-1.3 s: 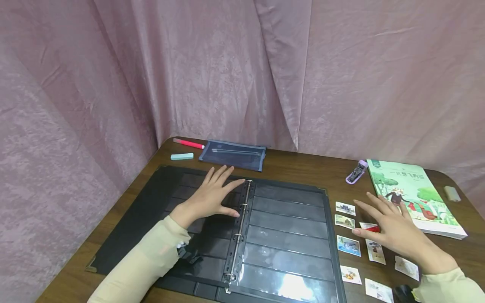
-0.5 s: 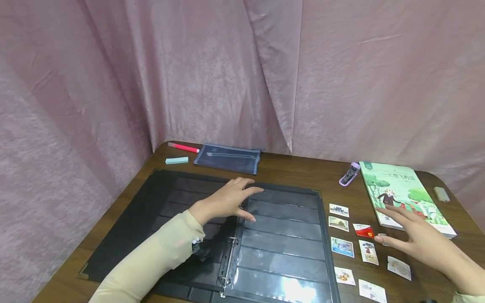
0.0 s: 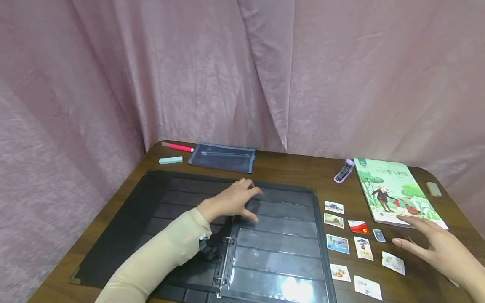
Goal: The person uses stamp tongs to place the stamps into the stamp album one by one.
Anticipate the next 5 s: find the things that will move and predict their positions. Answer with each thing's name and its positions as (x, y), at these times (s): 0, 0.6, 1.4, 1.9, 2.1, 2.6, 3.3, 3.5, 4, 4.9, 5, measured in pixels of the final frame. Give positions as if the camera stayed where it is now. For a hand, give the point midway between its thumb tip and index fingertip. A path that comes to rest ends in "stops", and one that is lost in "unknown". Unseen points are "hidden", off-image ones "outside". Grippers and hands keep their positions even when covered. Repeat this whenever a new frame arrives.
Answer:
metal stamp tongs: (429, 256) (429, 256) (426, 255) (425, 243) (428, 239) (419, 230) (391, 212) (381, 207) (371, 206) (361, 207) (360, 207)
right hand: (395, 227) (412, 246) (416, 251) (422, 245) (422, 240) (415, 230) (388, 213) (381, 209) (371, 208) (363, 208) (362, 208)

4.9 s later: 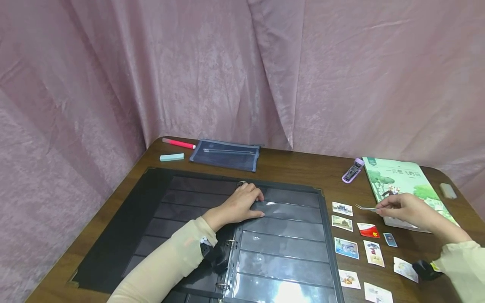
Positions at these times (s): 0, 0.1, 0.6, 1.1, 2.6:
metal stamp tongs: (372, 210) (371, 210) (366, 210) (364, 211) (338, 191)
white stamp with dark building: (343, 209) (343, 209) (343, 209) (340, 210) (313, 191)
right hand: (373, 210) (373, 211) (368, 211) (365, 211) (339, 192)

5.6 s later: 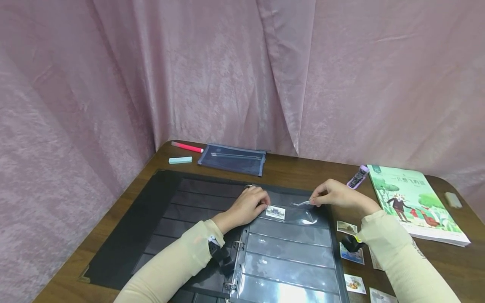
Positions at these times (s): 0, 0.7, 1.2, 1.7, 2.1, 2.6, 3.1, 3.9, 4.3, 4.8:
metal stamp tongs: (305, 203) (328, 201) (346, 211) (365, 218) (372, 225) (375, 228) (369, 229) (371, 225) (375, 217) (363, 202)
yellow-green stamp with brown building: (347, 227) (347, 227) (347, 227) (347, 227) (347, 227) (347, 227) (345, 229) (348, 228) (352, 221) (341, 206)
right hand: (308, 203) (331, 201) (349, 211) (368, 219) (374, 225) (376, 228) (372, 229) (371, 226) (376, 217) (365, 203)

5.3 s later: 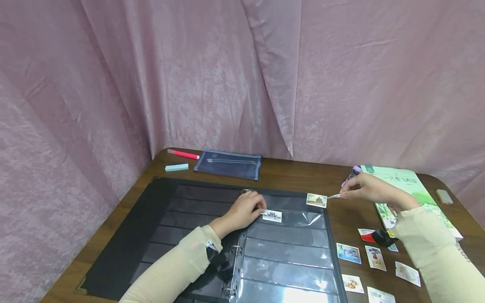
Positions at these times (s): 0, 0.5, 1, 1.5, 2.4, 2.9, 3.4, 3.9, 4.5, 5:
metal stamp tongs: (336, 196) (322, 198) (314, 203) (310, 208) (311, 210) (316, 205) (325, 203) (341, 206) (362, 214) (377, 222)
yellow-green stamp with brown building: (317, 200) (304, 202) (296, 208) (293, 214) (293, 218) stops
right hand: (339, 197) (324, 198) (316, 202) (312, 207) (312, 210) (318, 205) (329, 203) (346, 206) (366, 212) (383, 221)

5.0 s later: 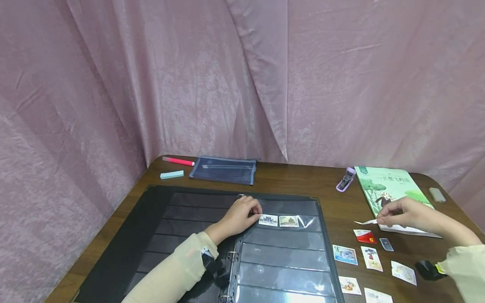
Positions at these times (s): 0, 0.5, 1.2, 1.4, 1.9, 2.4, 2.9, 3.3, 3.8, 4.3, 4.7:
metal stamp tongs: (371, 221) (384, 229) (404, 236) (408, 239) (408, 242) (404, 243) (403, 240) (404, 234) (394, 223) (374, 213) (351, 205)
small blue stamp: (386, 244) (386, 244) (386, 244) (386, 244) (386, 244) (386, 245) (385, 244) (384, 236) (373, 225) (355, 216) (333, 208)
right hand: (378, 220) (391, 227) (409, 235) (414, 238) (410, 241) (407, 241) (408, 240) (410, 233) (399, 222) (377, 214) (352, 206)

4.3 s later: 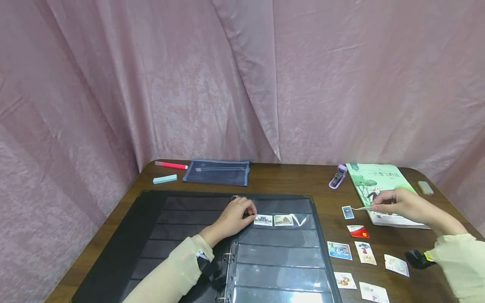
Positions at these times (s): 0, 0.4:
metal stamp tongs: (366, 208) (343, 202)
small blue stamp: (348, 212) (326, 205)
right hand: (369, 209) (345, 203)

